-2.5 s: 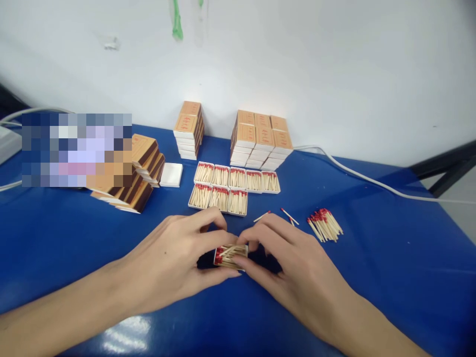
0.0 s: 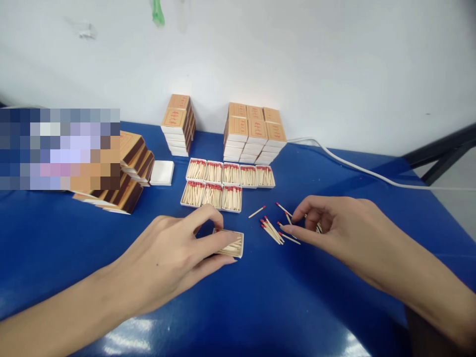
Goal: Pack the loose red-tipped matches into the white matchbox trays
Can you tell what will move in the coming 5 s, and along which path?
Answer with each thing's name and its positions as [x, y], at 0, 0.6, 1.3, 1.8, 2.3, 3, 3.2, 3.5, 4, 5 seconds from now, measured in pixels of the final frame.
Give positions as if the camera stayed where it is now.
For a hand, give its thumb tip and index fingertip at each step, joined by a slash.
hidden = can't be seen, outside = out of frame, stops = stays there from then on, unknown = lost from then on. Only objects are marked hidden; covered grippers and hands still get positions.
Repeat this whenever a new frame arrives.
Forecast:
single red-tipped match: [284, 209] [281, 209] [272, 207] hidden hidden hidden hidden hidden hidden hidden
small bunch of red-tipped matches: [272, 231] [272, 231] [272, 231] [272, 231] [268, 231] [255, 233] [258, 225] [248, 228] [234, 245] hidden
left hand: [230, 252]/[237, 243] [227, 252]/[237, 242] [218, 257]/[225, 237] [225, 260]/[228, 246] [221, 250]/[225, 234] [220, 247]/[223, 234] [220, 246]/[224, 231] [220, 251]/[227, 225] [222, 255]/[235, 219] [225, 255]/[225, 243]
right hand: [282, 223]/[294, 227] [280, 208]/[286, 209] [270, 211]/[273, 213] [236, 246]/[235, 248] [275, 230]/[287, 242] [260, 235]/[263, 242] [263, 225]/[268, 231] [251, 228]/[256, 232] [240, 242]/[242, 248] [246, 244]/[243, 251]

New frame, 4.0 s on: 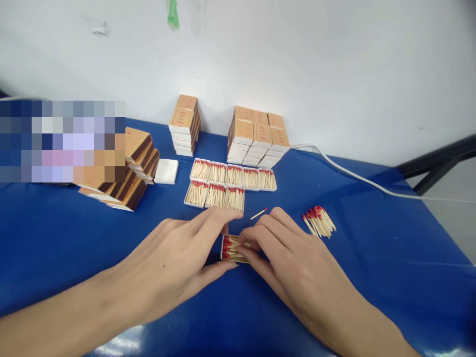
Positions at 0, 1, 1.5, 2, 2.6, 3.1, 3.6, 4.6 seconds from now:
left hand: [223, 255]/[239, 219] [226, 255]/[228, 243] [225, 255]/[240, 238] [227, 245]/[230, 246] [231, 254]/[241, 242] [230, 255]/[242, 242] [225, 254]/[240, 234] [230, 250]/[241, 218]
right hand: [243, 242]/[244, 249] [248, 244]/[245, 252] [245, 253]/[246, 264] [285, 236]/[288, 236] [271, 218]/[270, 219] [258, 205]/[269, 220] [265, 216]/[269, 222] [255, 243]/[248, 248]

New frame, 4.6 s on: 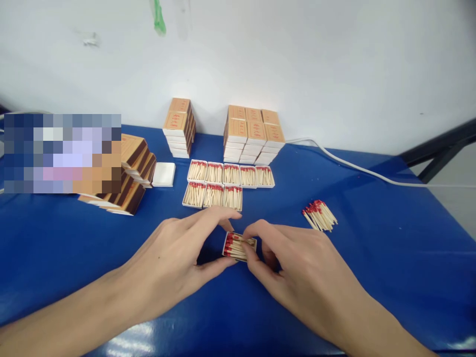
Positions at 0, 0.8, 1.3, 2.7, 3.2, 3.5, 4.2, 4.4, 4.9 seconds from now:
white matchbox tray with matches: [239, 247] [240, 242] [243, 244] [250, 236] [253, 206] [251, 202] stops
empty white matchbox tray: [164, 175] [164, 175] [164, 175] [164, 175] [164, 175] [164, 175] [160, 178] [162, 189] [213, 256]
left hand: [229, 248]/[239, 216] [226, 242]/[231, 223] [227, 246]/[241, 236] [219, 235]/[236, 211] [217, 225]/[227, 210] [206, 206]/[206, 209] [162, 204]/[172, 176] [168, 210]/[177, 201] [214, 281]/[238, 258]
right hand: [254, 240]/[248, 246] [243, 236]/[243, 224] [244, 232]/[247, 240] [247, 251]/[251, 229] [258, 219]/[255, 190] [258, 214]/[253, 189] [258, 212]/[260, 181] [270, 200]/[272, 171] [320, 214]/[335, 206]

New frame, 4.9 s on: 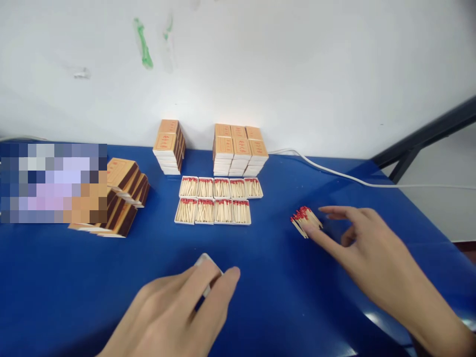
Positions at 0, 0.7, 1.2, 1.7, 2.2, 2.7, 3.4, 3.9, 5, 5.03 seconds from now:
empty white matchbox tray: [208, 274] [220, 285] [220, 278] [226, 279] [226, 279] [225, 280] [229, 288] stops
pile of red-tipped matches: [306, 221] [290, 234] [283, 236] stops
left hand: [209, 300]/[233, 273] [214, 297]/[235, 271] [218, 286]/[233, 265] [226, 286]/[237, 274] [228, 285]/[238, 271] [224, 285]/[235, 276] [234, 310]/[251, 268] [233, 317]/[257, 269] [229, 305]/[247, 268] [229, 305]/[247, 268]
right hand: [306, 222]/[321, 212] [279, 234]/[285, 223] [286, 251]/[290, 243] [276, 256]/[272, 262] [277, 253]/[279, 268] [264, 252]/[271, 268] [269, 255]/[268, 262] [286, 247]/[284, 246] [278, 258]/[280, 265] [278, 257]/[280, 265]

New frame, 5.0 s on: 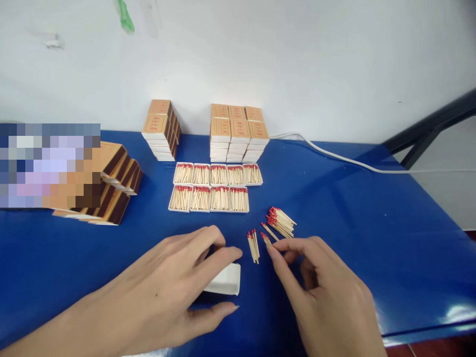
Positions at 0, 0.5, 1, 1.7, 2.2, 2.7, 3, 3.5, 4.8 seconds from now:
few red-tipped matches: hidden [271, 232] [267, 233] [268, 235] [271, 240] [267, 242] [266, 242] hidden hidden
left hand: [223, 292]/[242, 256] [222, 292]/[240, 257] [223, 290]/[240, 258] [224, 279]/[241, 254] [222, 281]/[238, 257] [225, 282]/[237, 258] [226, 282]/[238, 257] [224, 283]/[232, 267] [222, 284]/[237, 258]
right hand: [275, 245]/[277, 253] [278, 238]/[280, 238] [274, 240]/[275, 239] [275, 237]/[275, 247] [277, 237]/[276, 249] [275, 238]/[276, 253] [280, 236]/[283, 246] [265, 236]/[266, 242] [270, 236]/[270, 245]

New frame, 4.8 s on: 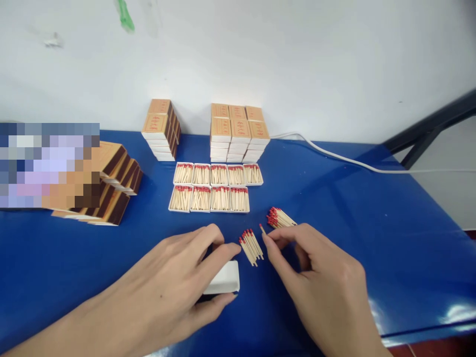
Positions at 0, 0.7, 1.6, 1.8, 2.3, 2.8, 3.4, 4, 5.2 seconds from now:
right hand: [271, 236]/[270, 245] [286, 233]/[281, 229] [269, 238]/[262, 241] [286, 235]/[277, 231] [288, 235]/[284, 238] [267, 234]/[267, 242] [287, 234]/[282, 238] [272, 239]/[268, 244] [288, 229]/[280, 221]

